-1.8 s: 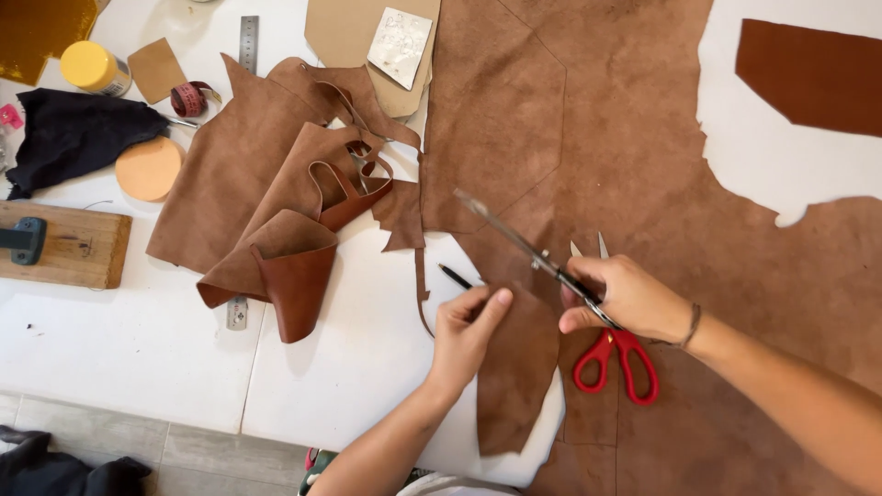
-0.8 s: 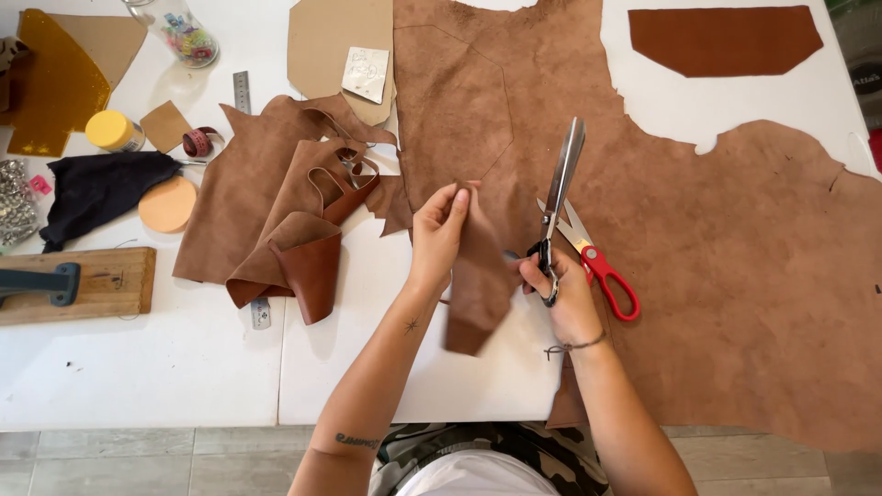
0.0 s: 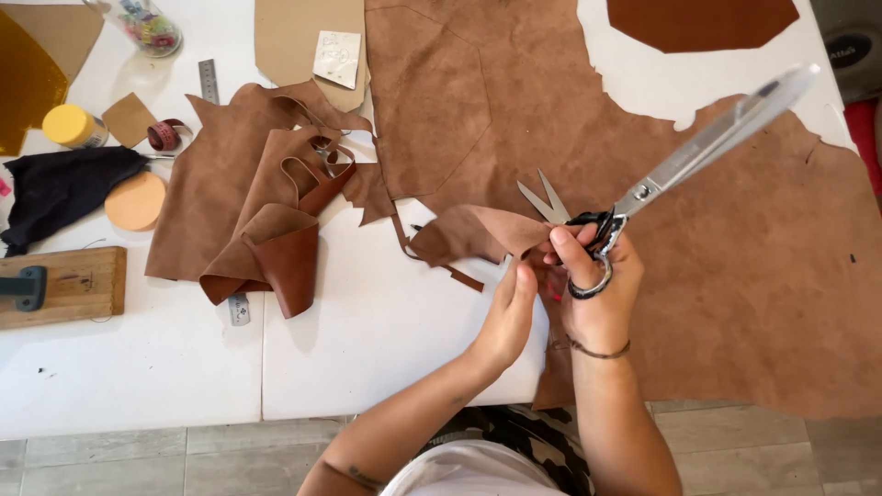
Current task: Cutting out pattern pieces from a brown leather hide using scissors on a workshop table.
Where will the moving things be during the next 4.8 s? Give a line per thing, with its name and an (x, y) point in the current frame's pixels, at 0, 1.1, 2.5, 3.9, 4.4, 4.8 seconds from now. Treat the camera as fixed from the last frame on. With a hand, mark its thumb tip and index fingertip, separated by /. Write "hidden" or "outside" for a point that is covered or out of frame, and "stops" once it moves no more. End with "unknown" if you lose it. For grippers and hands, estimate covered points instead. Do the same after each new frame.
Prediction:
large silver shears with black handles: (655, 186) (534, 298) (526, 285) (616, 232) (648, 214) (626, 212)
brown leather pattern piece with a curved edge: (482, 234) (456, 226) (451, 230) (485, 229) (499, 300) (518, 269)
left hand: (536, 257)/(549, 234) (488, 229)/(496, 246) (497, 235)/(495, 242) (422, 208)/(430, 193) (418, 340)/(451, 340) (518, 322)/(512, 266)
right hand: (553, 231)/(578, 243) (544, 374)/(532, 346) (531, 356)/(536, 350) (571, 281)/(586, 281) (611, 250)/(635, 252) (599, 260)/(628, 257)

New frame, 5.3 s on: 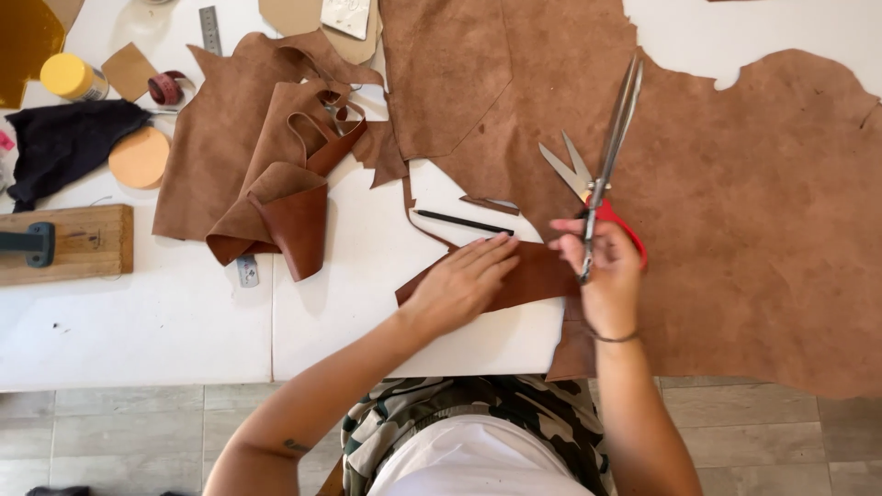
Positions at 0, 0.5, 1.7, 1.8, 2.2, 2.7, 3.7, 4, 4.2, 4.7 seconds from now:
large silver shears with black handles: (602, 179) (574, 179) (619, 210) (640, 197) (626, 167) (680, 135) (656, 201) (543, 300) (534, 303) (531, 313)
brown leather pattern piece with a curved edge: (504, 274) (473, 280) (520, 232) (535, 231) (508, 225) (529, 206) (498, 209) (444, 183) (465, 210) (467, 236)
left hand: (504, 280)/(520, 258) (463, 321)/(461, 261) (498, 208)/(490, 178) (481, 216)/(426, 158) (500, 200)/(485, 223) (510, 211)/(473, 213) (536, 206)/(531, 181) (506, 187)/(477, 172) (507, 215)/(468, 182) (503, 242)/(478, 218)
right hand: (559, 237)/(570, 228) (533, 227)/(536, 226) (541, 251)/(564, 238) (564, 242)/(578, 227) (583, 235)/(581, 234) (583, 196)/(606, 191) (577, 251)/(592, 269) (553, 368)/(526, 347) (538, 361)/(523, 351) (529, 375)/(528, 369)

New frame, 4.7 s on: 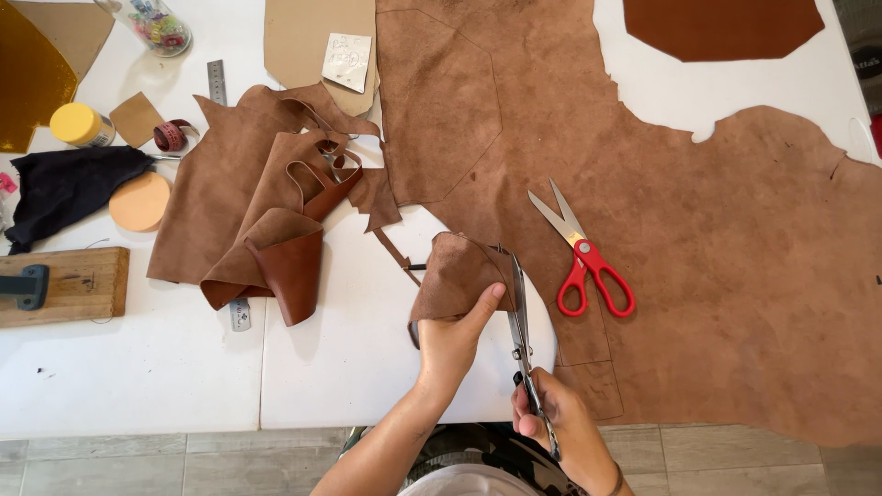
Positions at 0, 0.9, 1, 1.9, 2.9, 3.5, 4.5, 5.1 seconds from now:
large silver shears with black handles: (524, 354) (537, 368) (536, 369) (541, 376) (545, 382) (548, 377) (548, 374) (545, 366)
brown leather pattern piece with a curved edge: (460, 278) (463, 285) (469, 284) (477, 294) (481, 300) (474, 301) (479, 296) (482, 297)
left hand: (495, 285)/(471, 260) (508, 299)/(478, 253) (509, 298)/(477, 252) (523, 316)/(488, 251) (515, 311)/(504, 285) (522, 317)/(505, 297) (520, 321)/(504, 293) (522, 332)/(507, 298)
right hand: (522, 420)/(522, 412) (534, 424)/(542, 427) (525, 423)/(543, 430) (539, 438)/(549, 439) (558, 457)/(556, 442) (553, 438)/(556, 439) (549, 437)/(558, 439) (561, 437)/(556, 429)

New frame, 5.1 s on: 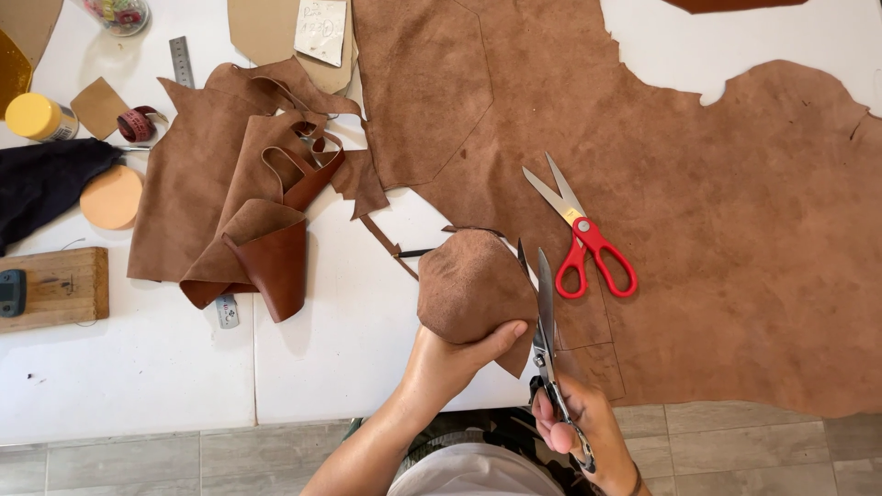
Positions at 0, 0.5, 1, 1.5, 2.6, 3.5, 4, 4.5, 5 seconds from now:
large silver shears with black handles: (543, 357) (545, 362) (551, 359) (549, 354) (551, 344) (559, 341) (557, 341) (571, 297) (540, 266)
brown leather pattern piece with a curved edge: (474, 289) (472, 288) (477, 293) (476, 292) (483, 302) (490, 306) (487, 301) (473, 283) (476, 281)
left hand: (518, 326)/(501, 288) (511, 329)/(499, 291) (517, 339)/(505, 293) (515, 338)/(503, 293) (519, 348)/(507, 317) (523, 356)/(512, 315) (521, 353)/(506, 318) (508, 334)/(476, 353) (511, 325)/(499, 268)
right hand: (559, 434)/(556, 419) (558, 437)/(562, 434) (568, 435)/(560, 424) (566, 439)/(554, 420) (561, 431)/(558, 410) (567, 431)/(560, 409) (556, 424)/(564, 414) (544, 368)/(572, 364) (561, 316)/(578, 294)

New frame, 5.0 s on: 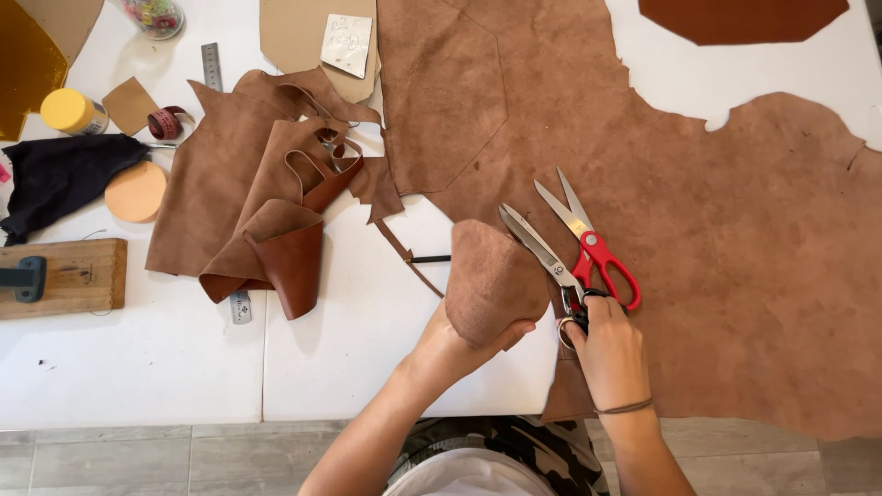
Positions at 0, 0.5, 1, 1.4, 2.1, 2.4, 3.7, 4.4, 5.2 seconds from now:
large silver shears with black handles: (557, 271) (558, 274) (558, 274) (558, 274) (558, 274) (558, 274) (558, 274) (558, 274) (618, 313)
brown leather pattern piece with a curved edge: (493, 284) (504, 287) (565, 328) (654, 332) (759, 77) (728, 70) (711, 87) (750, 74) (750, 74)
left hand: (527, 327)/(515, 273) (537, 344)/(532, 299) (518, 308)/(534, 291) (581, 299)/(610, 304) (768, 21)/outside (734, 8)/outside (757, 61)/(731, 14) (659, 195)/(634, 146) (562, 309)/(555, 281)
right hand: (569, 325)/(587, 304) (565, 314)/(559, 310) (627, 390)/(682, 408) (805, 330)/(774, 331) outside (840, 38)/(807, 40) (774, 51)/(793, 1) (671, 195)/(684, 143) (603, 347)/(623, 323)

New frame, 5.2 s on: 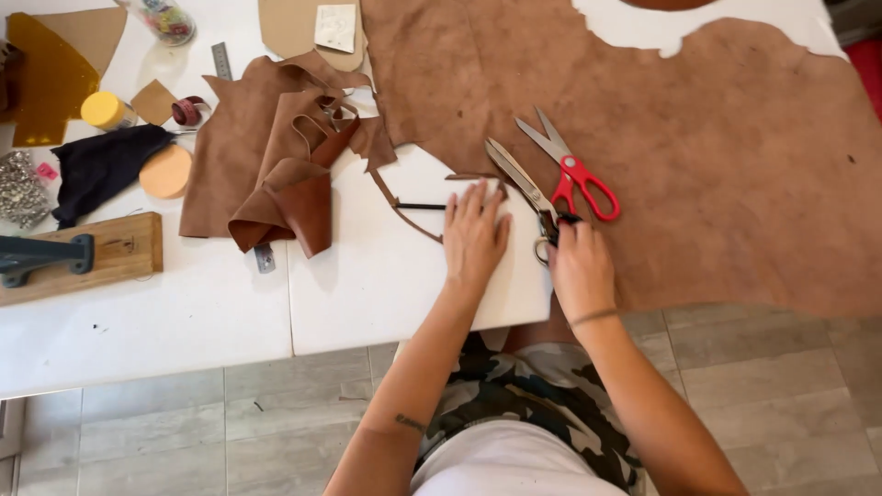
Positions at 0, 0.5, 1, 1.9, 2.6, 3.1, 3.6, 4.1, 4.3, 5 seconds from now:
large silver shears with black handles: (535, 198) (599, 189) (578, 217) (594, 389) (591, 363) stops
left hand: (509, 217)/(501, 191) (543, 266)/(510, 248) (548, 273)/(525, 248) (569, 290)/(556, 265) (553, 300)/(525, 276) (554, 300)/(526, 279) (553, 300)/(520, 283) (557, 312)/(573, 312) (561, 317)/(578, 315) (567, 320)/(577, 317)
right hand: (548, 249)/(562, 224) (565, 252)/(587, 251) (570, 264)/(575, 274) (626, 444)/(604, 449) (598, 406)/(605, 421) (607, 405)/(603, 412) (600, 407)/(621, 427) (594, 403)/(589, 412) (599, 392)/(597, 410) (590, 398)/(597, 408)

